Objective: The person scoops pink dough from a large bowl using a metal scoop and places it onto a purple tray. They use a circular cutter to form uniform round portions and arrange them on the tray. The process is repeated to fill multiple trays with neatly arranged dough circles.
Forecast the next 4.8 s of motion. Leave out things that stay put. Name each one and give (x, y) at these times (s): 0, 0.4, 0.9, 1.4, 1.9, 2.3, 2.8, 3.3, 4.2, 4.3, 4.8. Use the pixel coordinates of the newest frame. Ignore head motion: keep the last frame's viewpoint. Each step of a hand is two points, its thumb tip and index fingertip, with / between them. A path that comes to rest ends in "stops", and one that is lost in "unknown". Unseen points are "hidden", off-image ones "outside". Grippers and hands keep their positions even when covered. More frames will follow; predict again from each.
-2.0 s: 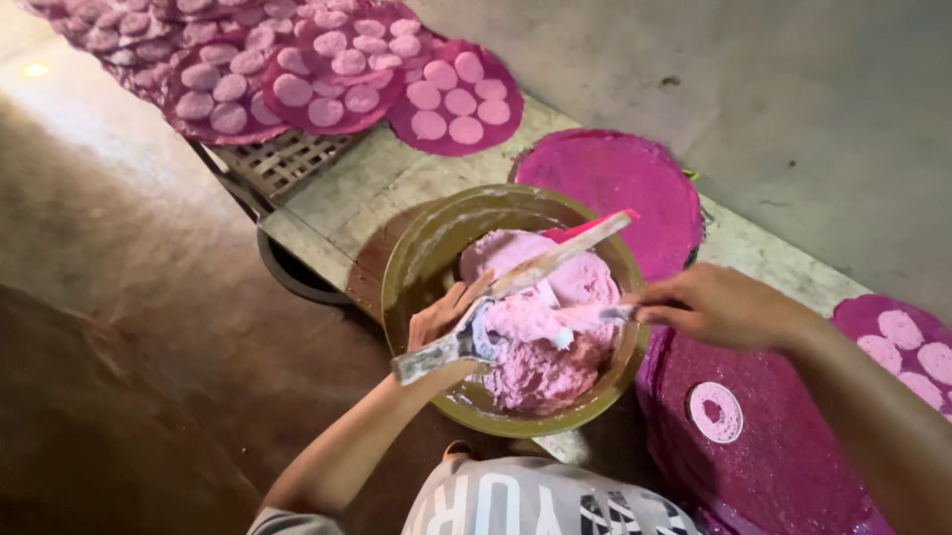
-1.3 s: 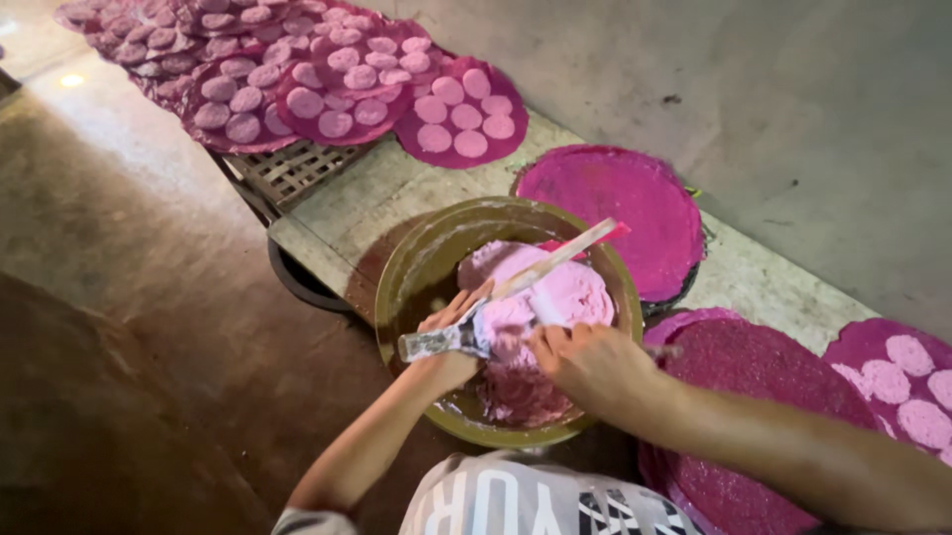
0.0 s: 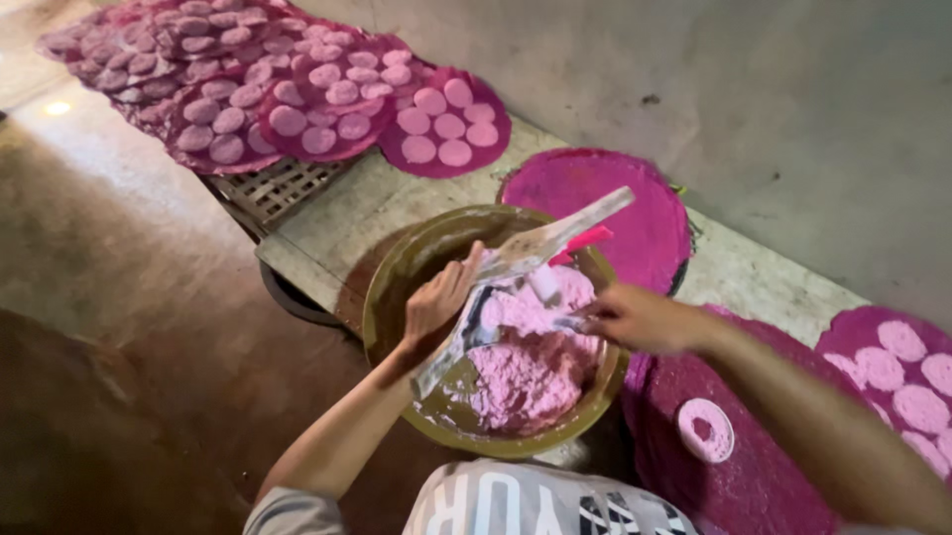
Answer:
two-handled dough press with plunger: (483, 297) (457, 315) (460, 317) (448, 308) (420, 275) (415, 258) (397, 248) (743, 457) (907, 520) (887, 513) (829, 460)
long metal knife: (562, 321) (576, 354) (575, 348) (583, 345) (529, 357) (508, 352) (570, 331) (602, 343) stops
left hand: (471, 287)/(471, 244) (471, 350)/(471, 305) (458, 348)/(456, 309) (455, 327)/(448, 290) (443, 288)/(432, 258) (442, 280)/(397, 227) (427, 290)/(423, 272) (667, 483)/(695, 438) (836, 403)/(916, 370) (823, 390)/(887, 376) (748, 348)/(779, 349)
right hand: (584, 333)/(573, 341) (608, 379)/(590, 358) (576, 364)/(578, 359) (598, 362)/(573, 334) (550, 378)/(535, 346) (526, 365)/(518, 339) (575, 351)/(581, 318) outside/(917, 359) outside outside (901, 514)/outside

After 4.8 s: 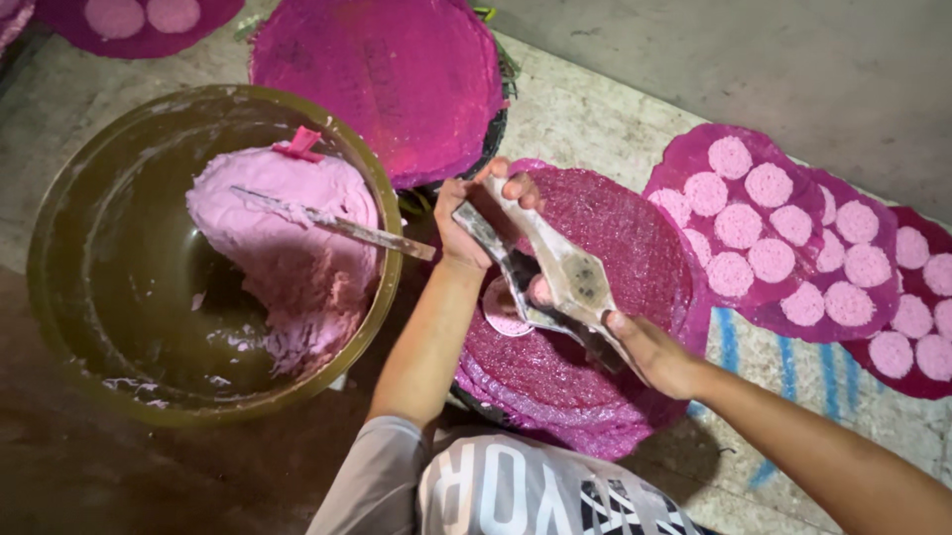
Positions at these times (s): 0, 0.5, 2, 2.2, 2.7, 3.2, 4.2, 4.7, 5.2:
two-handled dough press with plunger: (561, 282) (569, 279) (733, 330) (733, 340) (725, 325) (707, 343) (622, 334) (564, 339) (519, 304)
long metal knife: (330, 221) (330, 221) (330, 221) (330, 221) (330, 221) (330, 221) (271, 258) (276, 283) (276, 283)
white ring mold: (509, 305) (509, 305) (509, 305) (509, 305) (509, 305) (490, 310) (499, 327) stops
round tray with dark purple mesh sheets: (573, 302) (573, 302) (573, 302) (563, 303) (555, 316) stops
left hand: (465, 185)/(498, 178) (481, 166)/(535, 184) (494, 230)/(470, 171) (449, 240)/(442, 206) (418, 408)/(413, 340) (475, 361)/(476, 303) (406, 310)/(301, 289) (423, 257)/(486, 209) (379, 227)/(408, 228)
right hand: (621, 314)/(596, 346) (634, 319)/(598, 335) (747, 414)/(680, 347) (745, 426)/(683, 357) (745, 414)/(678, 346) (731, 428)/(659, 362) (690, 397)/(623, 362) (636, 335)/(602, 372) (570, 309)/(580, 365)

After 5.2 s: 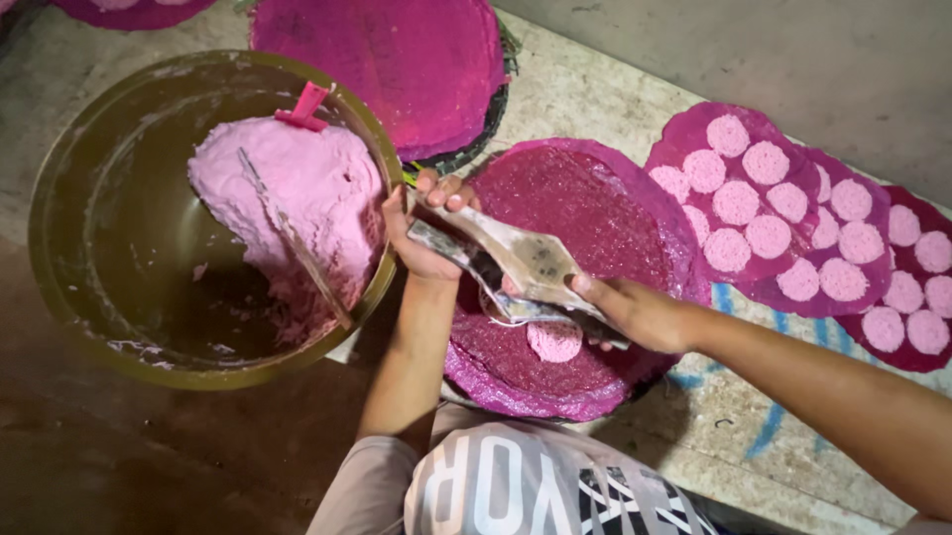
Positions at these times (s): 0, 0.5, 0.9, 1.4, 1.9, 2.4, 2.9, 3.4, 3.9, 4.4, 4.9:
two-handled dough press with plunger: (531, 270) (538, 252) (533, 272) (541, 259) (622, 246) (682, 240) (565, 240) (515, 221) (507, 200) (523, 196) (535, 192)
white ring mold: (507, 297) (507, 297) (507, 297) (507, 297) (504, 299) (506, 231) (506, 237) stops
left hand: (392, 192)/(421, 193) (426, 172)/(447, 180) (414, 182)/(440, 193) (428, 177)/(449, 184) (500, 318)/(490, 244) (504, 270)/(495, 182) (478, 138)/(504, 133) (417, 146)/(429, 167) (413, 118)/(424, 143) (438, 116)/(442, 141) (459, 120)/(468, 125)
right hand: (581, 275)/(588, 334) (587, 272)/(593, 289) (577, 280)/(586, 326) (587, 274)/(585, 296) (684, 303)/(622, 296) (732, 304)/(651, 293) (614, 248)/(599, 298) (560, 226)/(586, 273) (551, 216)/(560, 232) (570, 207)/(581, 232) (581, 207)/(588, 239)

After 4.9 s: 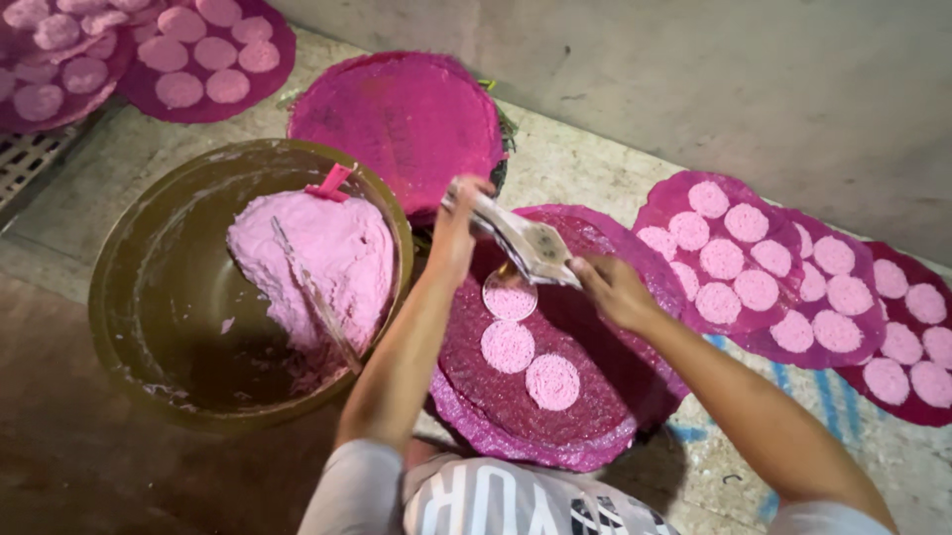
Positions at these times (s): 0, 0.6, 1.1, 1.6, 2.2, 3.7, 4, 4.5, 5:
two-handled dough press with plunger: (533, 248) (595, 244) (668, 280) (703, 297) (560, 519) outside outside (67, 302) outside
long metal knife: (314, 293) (314, 293) (314, 293) (314, 293) (314, 293) (229, 259) (201, 272) (134, 305) (99, 285)
white ring mold: (510, 294) (507, 294) (509, 290) (539, 231) stops
left hand: (465, 189)/(473, 194) (507, 297)/(473, 247) (528, 321)/(498, 252) (631, 324)/(640, 253) (494, 501)/(503, 500) (46, 327)/(15, 306) (46, 325)/(11, 306) (77, 325)/(36, 258) (30, 280)/outside
right hand: (575, 261)/(584, 290) (626, 278)/(602, 296) (695, 334)/(643, 338) (715, 358)/(689, 364) outside/(634, 530) (258, 284)/(235, 247) (290, 333)/(278, 311) (127, 319)/(126, 303) (189, 328)/(134, 280)

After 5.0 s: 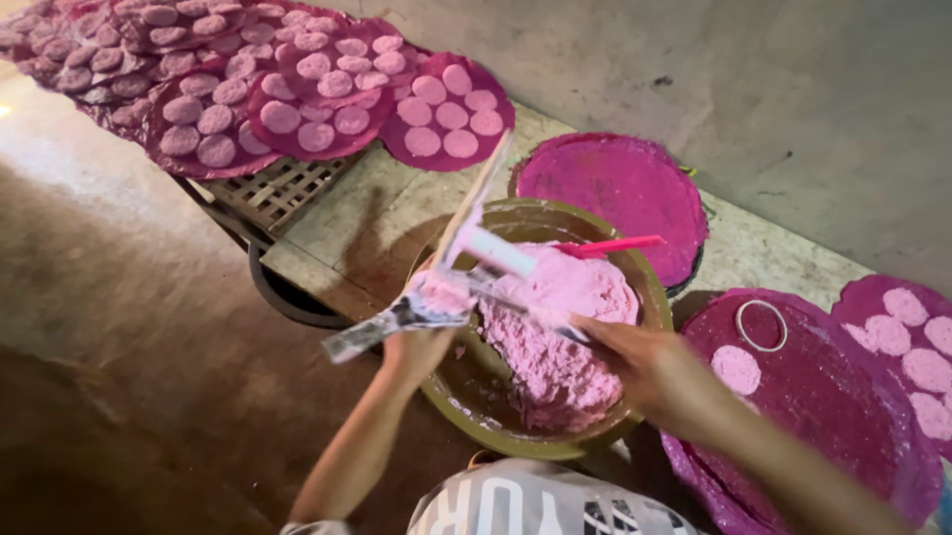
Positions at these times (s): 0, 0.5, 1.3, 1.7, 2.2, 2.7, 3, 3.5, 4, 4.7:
two-handled dough press with plunger: (443, 285) (466, 266) (475, 266) (464, 265) (487, 320) (483, 323) (467, 282) stops
long metal knife: (528, 312) (541, 329) (539, 320) (574, 327) (588, 348) (579, 348) (480, 271) (489, 287) (511, 277) (520, 301)
left hand: (468, 298)/(450, 262) (484, 286)/(467, 247) (483, 289)/(483, 248) (467, 267)/(453, 223) (503, 329)/(503, 318) (479, 340)/(497, 305) (487, 300)/(475, 276) (481, 305)/(479, 293) stops
right hand: (619, 363)/(583, 315) (563, 362)/(553, 327) (569, 354)/(562, 322) (598, 351)/(576, 327) (582, 367)/(558, 334) (571, 366)/(556, 343) (554, 342)/(509, 283) (540, 326)/(528, 338) (553, 321)/(543, 348) (540, 330)/(540, 360)

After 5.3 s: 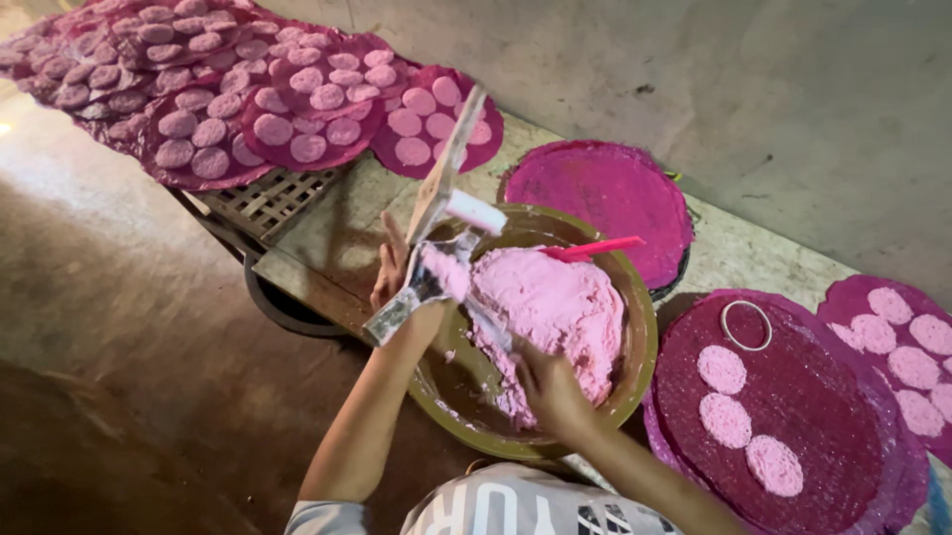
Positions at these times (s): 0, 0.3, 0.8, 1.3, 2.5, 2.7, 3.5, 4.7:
two-handled dough press with plunger: (428, 257) (415, 249) (469, 300) (459, 300) (431, 242) (444, 246) (889, 510) outside
long metal knife: (488, 320) (529, 290) (515, 321) (584, 325) (525, 341) (578, 347) stops
round tray with dark purple mesh sheets: (782, 412) (782, 412) (782, 412) (782, 412) (782, 412) (782, 412) (782, 412) (745, 437)
left hand: (447, 269)/(433, 240) (441, 283)/(416, 245) (487, 322)/(480, 275) (469, 325)/(469, 275) (455, 262)/(441, 238) (467, 284)/(462, 258) outside/(883, 515) (673, 450)/(648, 424)
right hand: (513, 360)/(507, 336) (550, 326)/(543, 305) (543, 329)/(533, 325) (579, 342)/(577, 326) (569, 376)/(551, 352) (583, 352)/(587, 302) outside outside

